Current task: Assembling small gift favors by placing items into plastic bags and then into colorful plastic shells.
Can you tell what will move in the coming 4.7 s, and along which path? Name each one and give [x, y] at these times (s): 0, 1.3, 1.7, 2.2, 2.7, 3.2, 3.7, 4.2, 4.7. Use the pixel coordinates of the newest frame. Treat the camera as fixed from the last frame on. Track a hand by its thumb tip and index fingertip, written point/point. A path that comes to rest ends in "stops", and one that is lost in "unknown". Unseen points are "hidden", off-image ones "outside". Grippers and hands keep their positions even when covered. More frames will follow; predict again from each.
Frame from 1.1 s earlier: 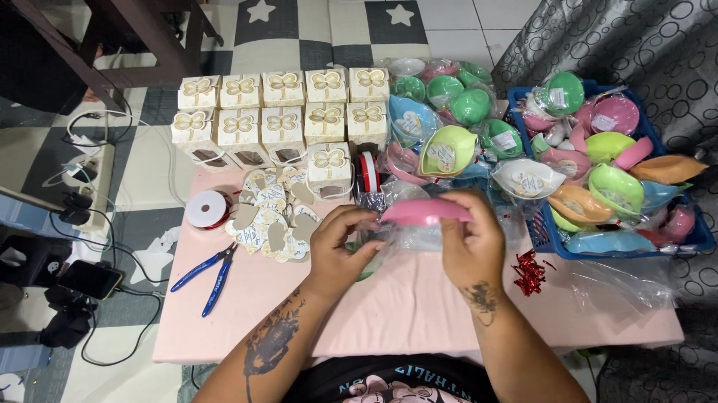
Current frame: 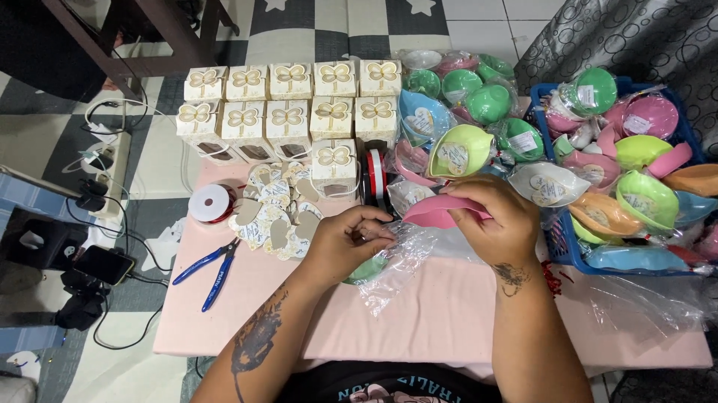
pink leaf-shaped plastic dish: [444, 210] [419, 231] [400, 223] [392, 234] [385, 249] [383, 260] [392, 217] [380, 226] [310, 198]
small clear plastic bag: [395, 260] [402, 266] [396, 258] [391, 253] [385, 257] [382, 260] [392, 210] [384, 215] [322, 182]
left hand: [394, 246]/[391, 221] [394, 246]/[393, 227] [377, 224]/[380, 212] [386, 225]/[381, 208] [382, 222]/[377, 209] [380, 223]/[379, 215] [361, 213]/[375, 189] [373, 213]/[384, 192] [276, 188]/[303, 158]
right hand: [449, 195]/[451, 193] [422, 215]/[423, 213] [419, 214]/[424, 184] [412, 209]/[414, 200] [389, 237]/[386, 208] [391, 237]/[389, 220] [436, 194]/[435, 190] [412, 204]/[410, 201] [405, 206]/[397, 196]

